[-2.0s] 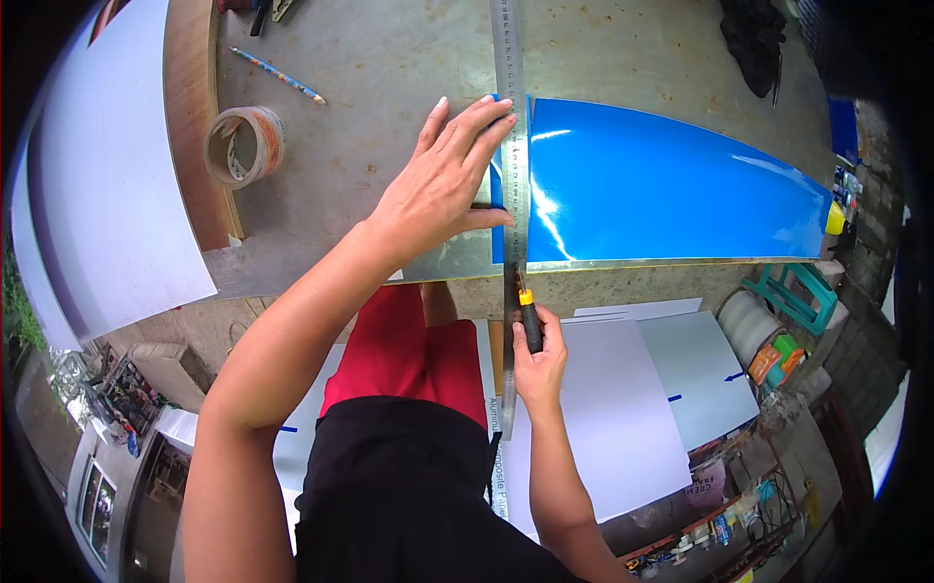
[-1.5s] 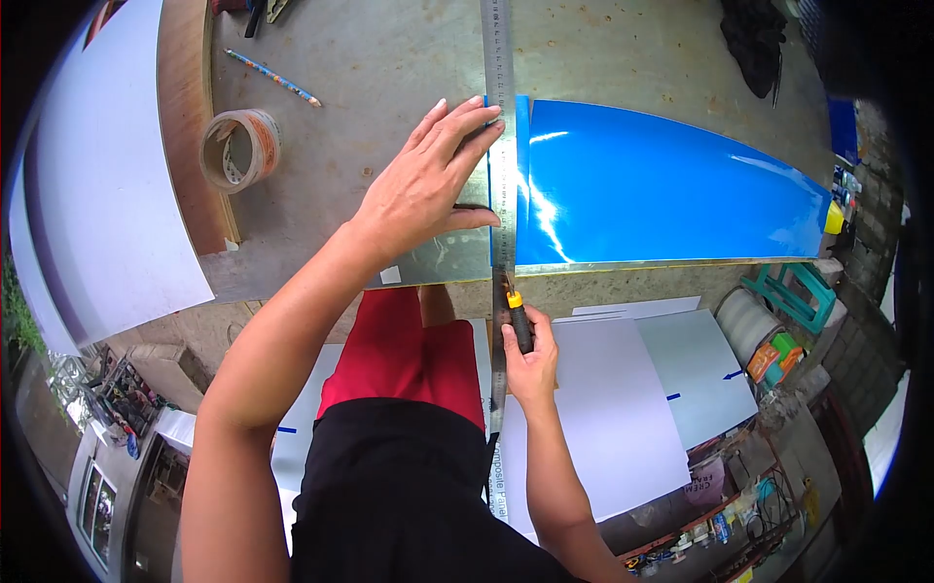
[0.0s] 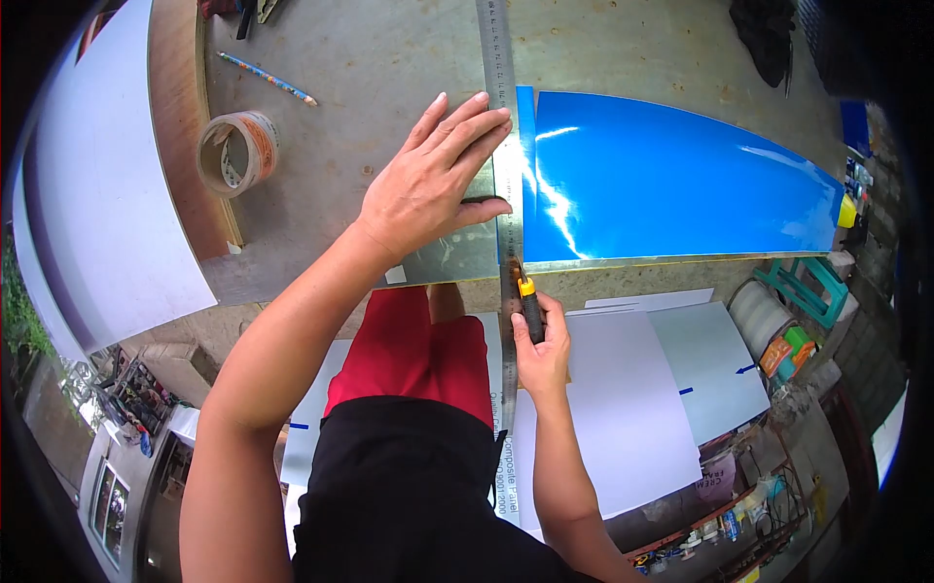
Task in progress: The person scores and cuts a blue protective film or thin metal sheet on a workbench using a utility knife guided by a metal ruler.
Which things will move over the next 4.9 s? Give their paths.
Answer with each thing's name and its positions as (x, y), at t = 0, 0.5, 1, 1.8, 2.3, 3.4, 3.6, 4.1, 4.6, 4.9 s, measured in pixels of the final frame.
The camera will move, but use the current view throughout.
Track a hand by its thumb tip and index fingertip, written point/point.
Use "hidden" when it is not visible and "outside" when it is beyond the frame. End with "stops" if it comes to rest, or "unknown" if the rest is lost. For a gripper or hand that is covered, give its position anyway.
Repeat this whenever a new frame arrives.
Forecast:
black and yellow utility knife: (530, 303) (530, 303) (548, 297) (557, 280) (560, 278) (561, 279) (560, 279) stops
right hand: (515, 315)/(526, 295) (516, 314)/(527, 296) (524, 296)/(532, 292) (520, 283)/(521, 283) stops

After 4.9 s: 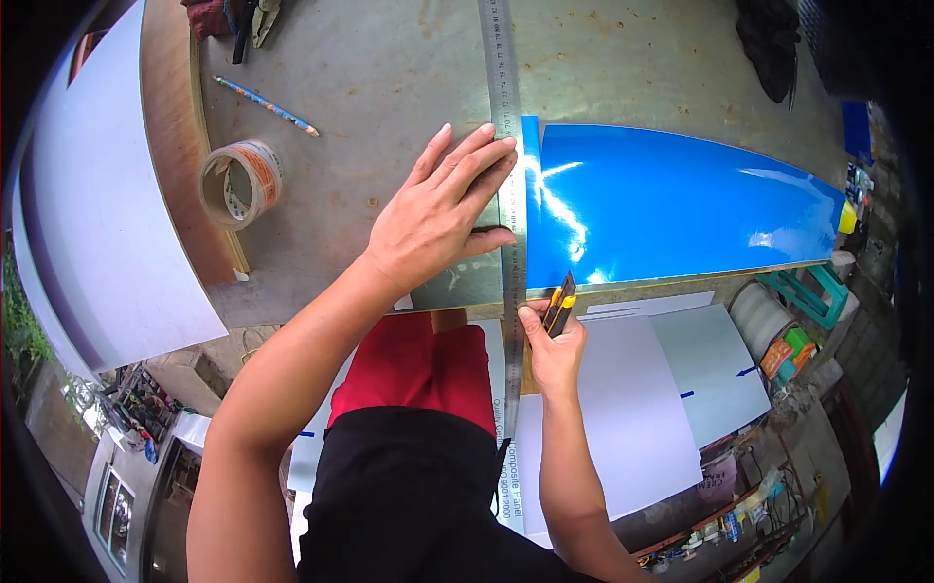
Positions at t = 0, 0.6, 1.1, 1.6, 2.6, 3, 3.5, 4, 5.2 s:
long steel ruler: (514, 223) (513, 223) (513, 222) (515, 242) (515, 244) (512, 230) (512, 222) stops
black and yellow utility knife: (560, 308) (559, 307) (559, 305) (563, 299) (566, 295) (564, 306) (545, 195) (539, 169) (532, 168)
right hand: (522, 308)/(526, 309) (521, 309)/(525, 311) (522, 308)/(525, 309) (521, 305)/(524, 303) (524, 305)/(529, 302) (552, 327)/(571, 286) (539, 233)/(561, 173) (537, 209)/(557, 150) (531, 221)/(547, 151)

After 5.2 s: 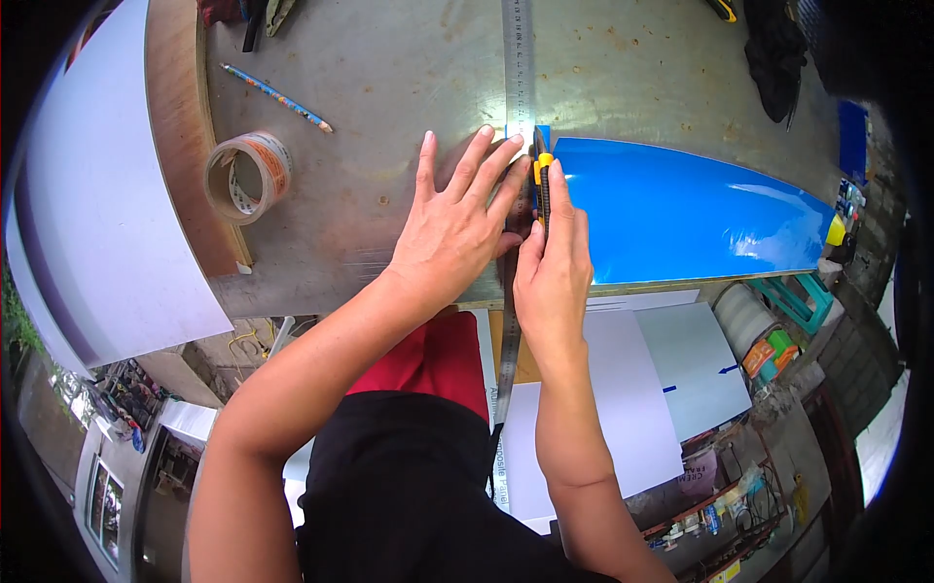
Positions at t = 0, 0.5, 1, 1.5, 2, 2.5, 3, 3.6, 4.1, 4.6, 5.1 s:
black and yellow utility knife: (543, 178) (541, 179) (540, 225) (534, 290) (530, 317) (529, 327) (535, 338) (535, 327) (526, 327) stops
right hand: (538, 227)/(559, 163) (533, 233)/(559, 164) (533, 274)/(559, 209) (528, 334)/(551, 280) (523, 358)/(547, 310) (521, 366)/(544, 320) (524, 366)/(549, 326) (509, 341)/(522, 330) (502, 342)/(513, 327) stops

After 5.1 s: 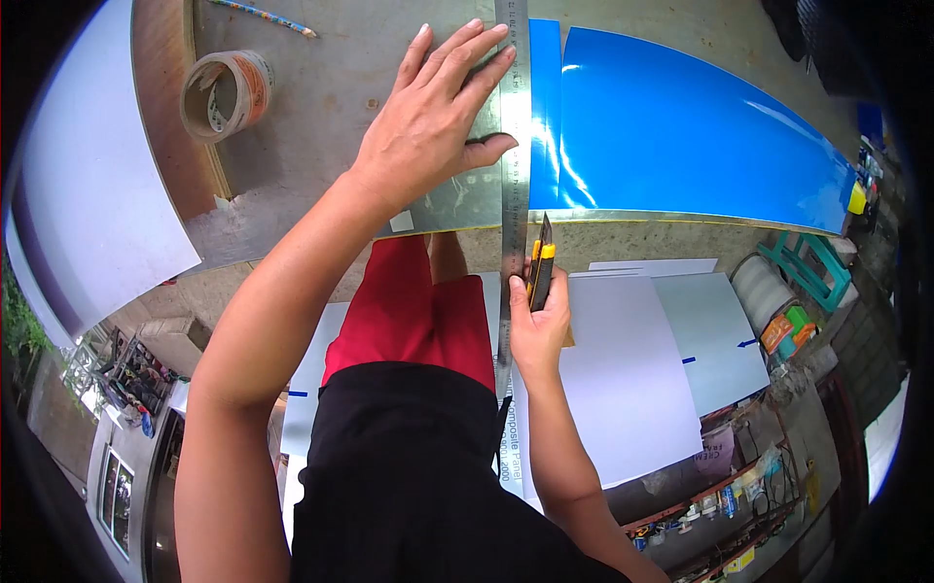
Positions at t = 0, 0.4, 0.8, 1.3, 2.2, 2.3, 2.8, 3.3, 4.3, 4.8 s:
black and yellow utility knife: (541, 265) (556, 232) (553, 232) (553, 237) (551, 240) (551, 241) (553, 240) (552, 239) (561, 220) (561, 218)
left hand: (506, 140)/(520, 52) (506, 141)/(510, 55) (502, 146)/(510, 53) (501, 150)/(507, 57) (495, 154)/(510, 57) (496, 155)/(510, 57) (497, 152)/(508, 57) (496, 151)/(507, 59) (506, 156)/(496, 51) (509, 155)/(499, 49)
right hand: (516, 278)/(528, 266) (527, 242)/(537, 240) (527, 242)/(536, 241) (527, 243)/(537, 240) (525, 246)/(537, 243) (525, 245)/(537, 243) (525, 245)/(536, 243) (526, 244)/(536, 241) (526, 233)/(533, 235) (527, 234)/(532, 235)

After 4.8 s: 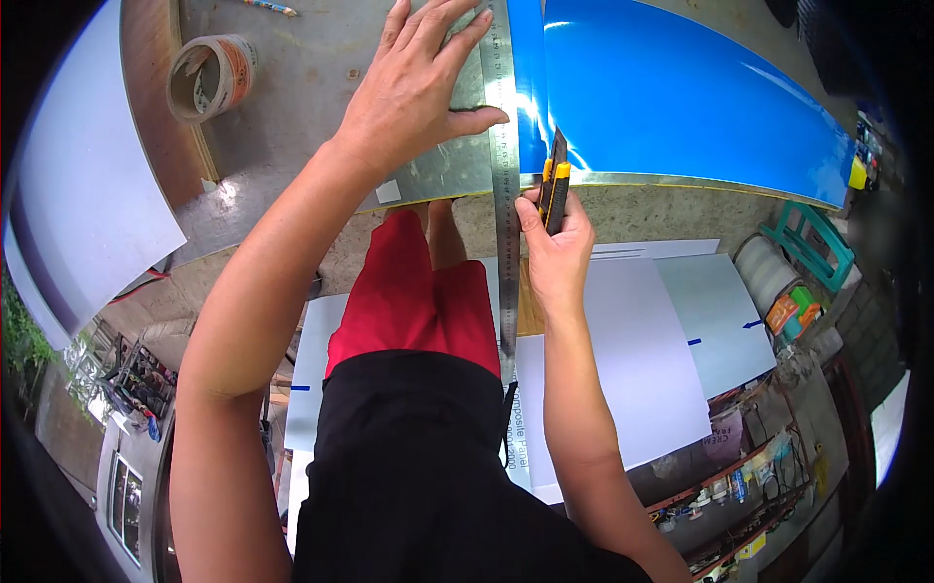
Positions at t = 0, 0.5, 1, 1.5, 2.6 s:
long steel ruler: (504, 117) (503, 105) (502, 108) (502, 111) (501, 91)
black and yellow utility knife: (555, 184) (554, 186) (553, 195) (554, 200) (572, 169)
right hand: (521, 201)/(526, 203) (517, 193)/(528, 204) (518, 196)/(530, 204) (517, 197)/(531, 207) (552, 197)/(577, 158)

